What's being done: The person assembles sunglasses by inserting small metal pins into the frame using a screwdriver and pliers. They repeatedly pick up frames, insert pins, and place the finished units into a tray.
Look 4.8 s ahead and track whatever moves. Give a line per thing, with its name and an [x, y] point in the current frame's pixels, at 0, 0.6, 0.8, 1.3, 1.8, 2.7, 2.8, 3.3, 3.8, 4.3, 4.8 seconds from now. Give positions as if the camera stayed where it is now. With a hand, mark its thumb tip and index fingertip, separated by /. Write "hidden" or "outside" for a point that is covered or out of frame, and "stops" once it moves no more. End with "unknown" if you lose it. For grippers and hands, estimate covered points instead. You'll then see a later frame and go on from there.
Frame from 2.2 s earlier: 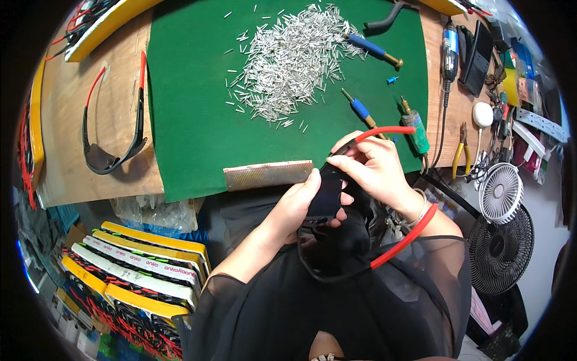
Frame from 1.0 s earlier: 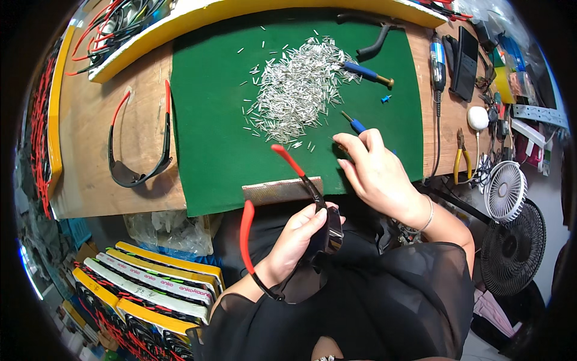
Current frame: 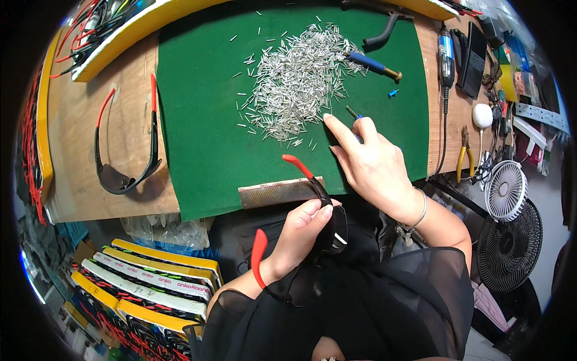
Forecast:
green corded electric screwdriver: hidden [381, 200] [373, 198] [372, 199] [380, 179] [377, 193] [377, 193] [374, 194] [368, 195] [365, 196] [407, 113]
left hand: [329, 209]/[339, 203] [327, 205]/[334, 200] [326, 205]/[333, 198] [326, 206]/[333, 198] [328, 202]/[332, 190] [331, 199]/[337, 192] [330, 198]/[337, 191] [331, 200]/[338, 192] [330, 201]/[338, 191] [329, 201]/[335, 193] [331, 200]/[335, 187]
right hand: [340, 149]/[332, 121] [373, 215]/[353, 201] [369, 211]/[346, 200] [367, 213]/[346, 202] [370, 191]/[352, 176] [366, 208]/[350, 194] [365, 207]/[351, 192] [364, 207]/[352, 192] [365, 205]/[350, 192] [361, 202]/[345, 188] [391, 118]/[394, 91]

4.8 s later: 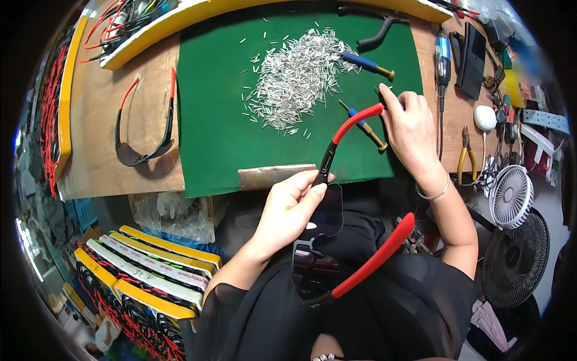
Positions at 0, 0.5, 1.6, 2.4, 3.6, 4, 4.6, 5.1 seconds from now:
black sunglasses with red temple tips: [316, 242] [321, 243] [304, 126] [267, 144] [279, 164] [295, 180] [288, 207] [289, 193]
green corded electric screwdriver: [399, 108] [406, 119] stops
blue and brass screwdriver: [362, 125] [362, 125] [362, 125] [361, 121] [357, 183] [352, 180] [347, 181] [345, 181]
left hand: [323, 187]/[329, 176] [333, 190]/[334, 179] [288, 147]/[288, 137] [318, 183]/[331, 190] [321, 183]/[335, 190] [318, 180]/[329, 195] [320, 190]/[325, 210] [324, 182]/[327, 205]
right hand: [385, 114]/[386, 88] [341, 175]/[345, 170] [343, 215]/[337, 212] [364, 134]/[370, 119] [357, 189]/[359, 181] [349, 189]/[352, 176] [349, 193]/[354, 188] [350, 190]/[353, 184]

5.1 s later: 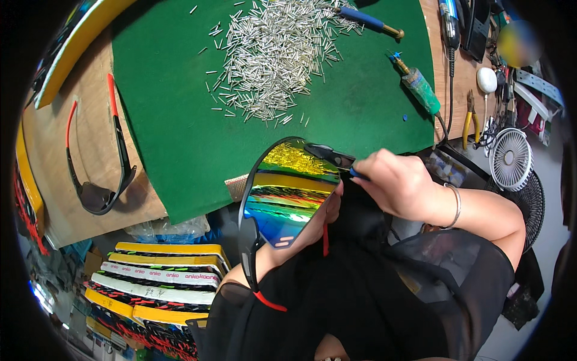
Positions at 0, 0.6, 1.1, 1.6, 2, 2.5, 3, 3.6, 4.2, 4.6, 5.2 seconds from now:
black sunglasses with red temple tips: [288, 190] [251, 147] [231, 121] [265, 97] [280, 219] [112, 210] [101, 217] hidden hidden hidden hidden
black sunglasses with red temple tips: [100, 199] [100, 199] [100, 199] [100, 199] [100, 199] [100, 199] [116, 207] hidden hidden hidden hidden
blue and brass screwdriver: [357, 172] [388, 164] [381, 93] stops
left hand: [328, 169]/[335, 196] [322, 175]/[336, 185] [326, 163]/[339, 171] [330, 168]/[349, 167] [236, 170]/[218, 145] [86, 201]/[93, 193] [98, 172]/[78, 176] [69, 155]/[67, 141] unknown
right hand: [361, 179]/[365, 172] [390, 164]/[385, 148] [341, 150]/[336, 110] [339, 122]/[339, 126] [309, 195]/[328, 205] [329, 135]/[318, 134] [150, 209]/[111, 188] [109, 19]/[99, 12] unknown

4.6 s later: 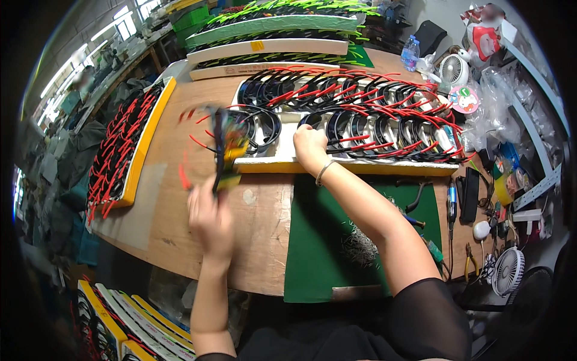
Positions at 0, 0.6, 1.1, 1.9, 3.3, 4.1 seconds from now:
black sunglasses with red temple tips: [316, 122] [318, 121] [322, 139] [322, 139] hidden hidden
black sunglasses with red temple tips: [313, 127] [315, 127] [319, 145] [319, 145] hidden hidden
black sunglasses with red temple tips: [225, 144] [282, 241] [315, 236] [398, 299] [363, 328] [370, 328]
mirrored sunglasses with red temple tips: [232, 155] [278, 248] [272, 237] stops
left hand: [225, 190]/[218, 177] [256, 270]/[261, 258] [275, 265]/[283, 261] [369, 280]/[365, 258] [378, 295]/[385, 301] [380, 296]/[389, 303]
right hand: [301, 140]/[309, 128] [296, 154]/[304, 128] [372, 245]/[366, 234] [429, 305]/[425, 304] [403, 255]/[408, 250] [398, 301]/[394, 295]

